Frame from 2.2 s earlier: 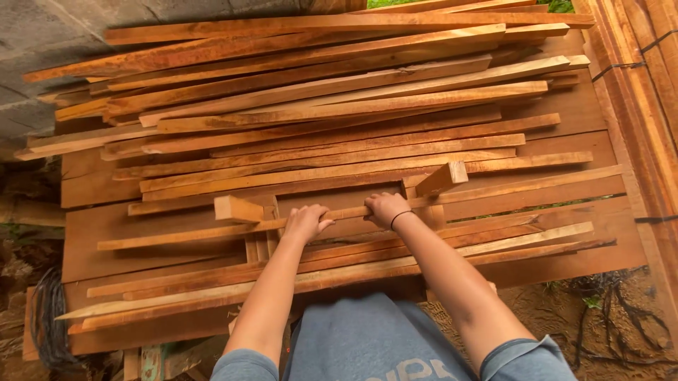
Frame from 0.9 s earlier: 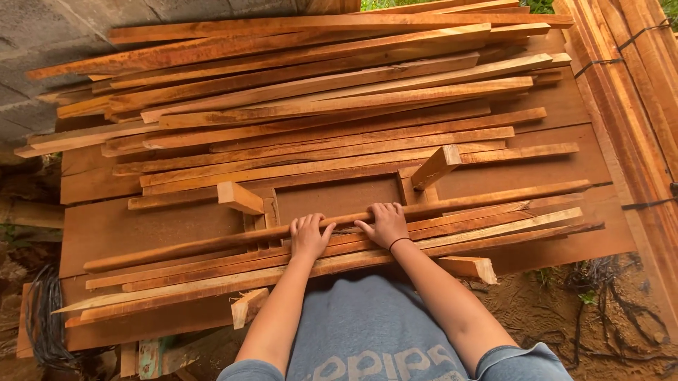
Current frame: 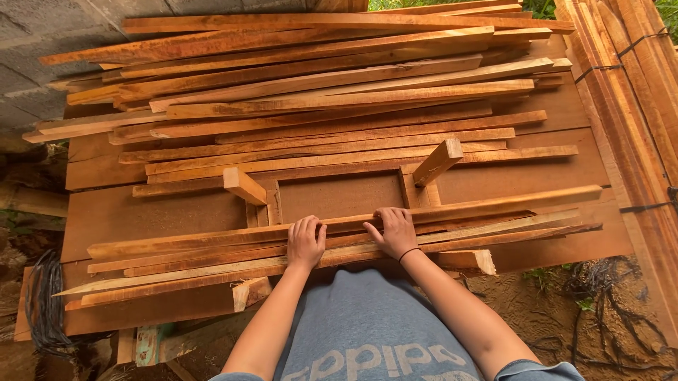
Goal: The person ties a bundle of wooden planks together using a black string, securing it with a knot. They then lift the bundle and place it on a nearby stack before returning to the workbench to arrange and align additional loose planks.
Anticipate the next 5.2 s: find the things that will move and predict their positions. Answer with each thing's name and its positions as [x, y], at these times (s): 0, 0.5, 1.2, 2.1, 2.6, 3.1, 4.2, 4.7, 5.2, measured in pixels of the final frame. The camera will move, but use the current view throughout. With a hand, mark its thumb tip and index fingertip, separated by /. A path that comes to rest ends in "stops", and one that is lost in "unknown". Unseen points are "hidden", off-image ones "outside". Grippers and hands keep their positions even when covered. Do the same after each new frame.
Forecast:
long wooden plank: [347, 223] [347, 235] stops
wooden plank with bark edge: [352, 99] [352, 99] [352, 99] [352, 99] [352, 99] [352, 99] [344, 122] [340, 162] [333, 184]
left hand: [325, 227]/[320, 224] [324, 232]/[321, 238] [326, 247]/[322, 244] [322, 234]/[315, 233] [322, 223]/[311, 228] [307, 134]/[300, 122] [327, 131]/[316, 113] [319, 176]/[314, 163] [324, 190]/[319, 185]
right hand: [365, 225]/[376, 214] [367, 235]/[372, 225] [362, 257]/[370, 236] [368, 222]/[382, 224] [362, 209]/[372, 208] [356, 126]/[367, 106] [377, 131]/[377, 106] [374, 173]/[371, 153] [366, 193]/[360, 178]

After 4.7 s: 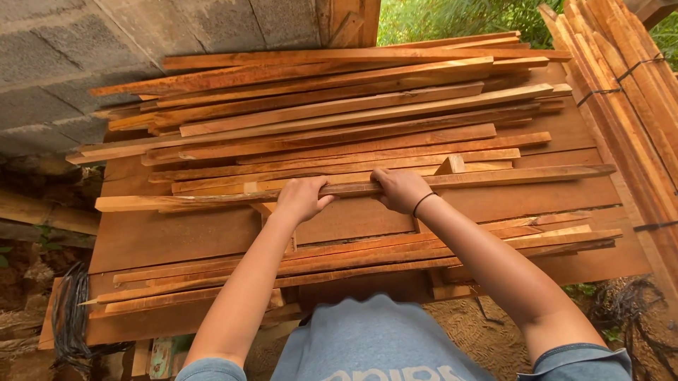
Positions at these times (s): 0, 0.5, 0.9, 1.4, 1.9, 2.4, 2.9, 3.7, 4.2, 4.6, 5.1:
wooden plank with bark edge: [350, 188] [342, 209] [345, 220] [345, 223] [353, 225] [352, 231] [353, 239] [352, 249] [354, 253] [353, 262] [352, 265]
left hand: [329, 201]/[325, 189] [334, 214]/[330, 210] [331, 227]/[326, 223] [331, 228]/[332, 218] [332, 234]/[330, 223] [334, 234]/[324, 228] [330, 237]/[323, 237] [324, 245]/[318, 248] [330, 262]/[322, 253] [329, 262]/[322, 260] [323, 255]/[317, 263]
right hand: [381, 199]/[379, 181] [374, 219]/[368, 204] [369, 228]/[365, 215] [364, 229]/[365, 220] [356, 226]/[363, 216] [360, 231]/[370, 224] [362, 232]/[372, 232] [366, 247]/[377, 239] [368, 257]/[374, 246] [368, 256]/[375, 253] [369, 256]/[380, 255]

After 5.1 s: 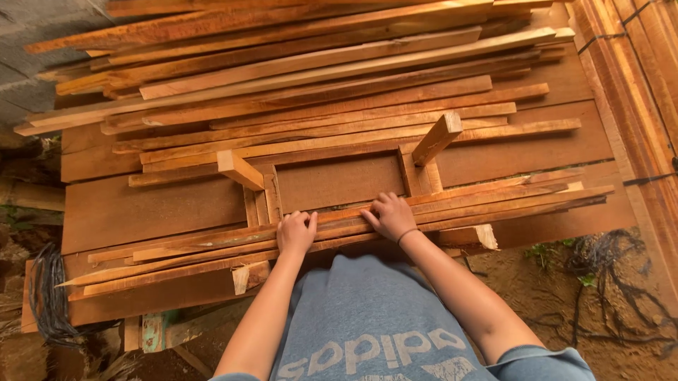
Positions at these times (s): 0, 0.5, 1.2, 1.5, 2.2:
thin dark-edged wooden plank: [344, 91] [344, 91] [344, 91] [333, 98] [337, 113]
left hand: [315, 215]/[310, 223] [315, 202]/[311, 209] [298, 114]/[288, 96] [291, 118]/[288, 106] [306, 138]/[303, 119]
right hand: [363, 213]/[375, 212] [354, 191]/[363, 190] [347, 107]/[354, 84] [353, 104]/[355, 93] [358, 122]/[365, 108]

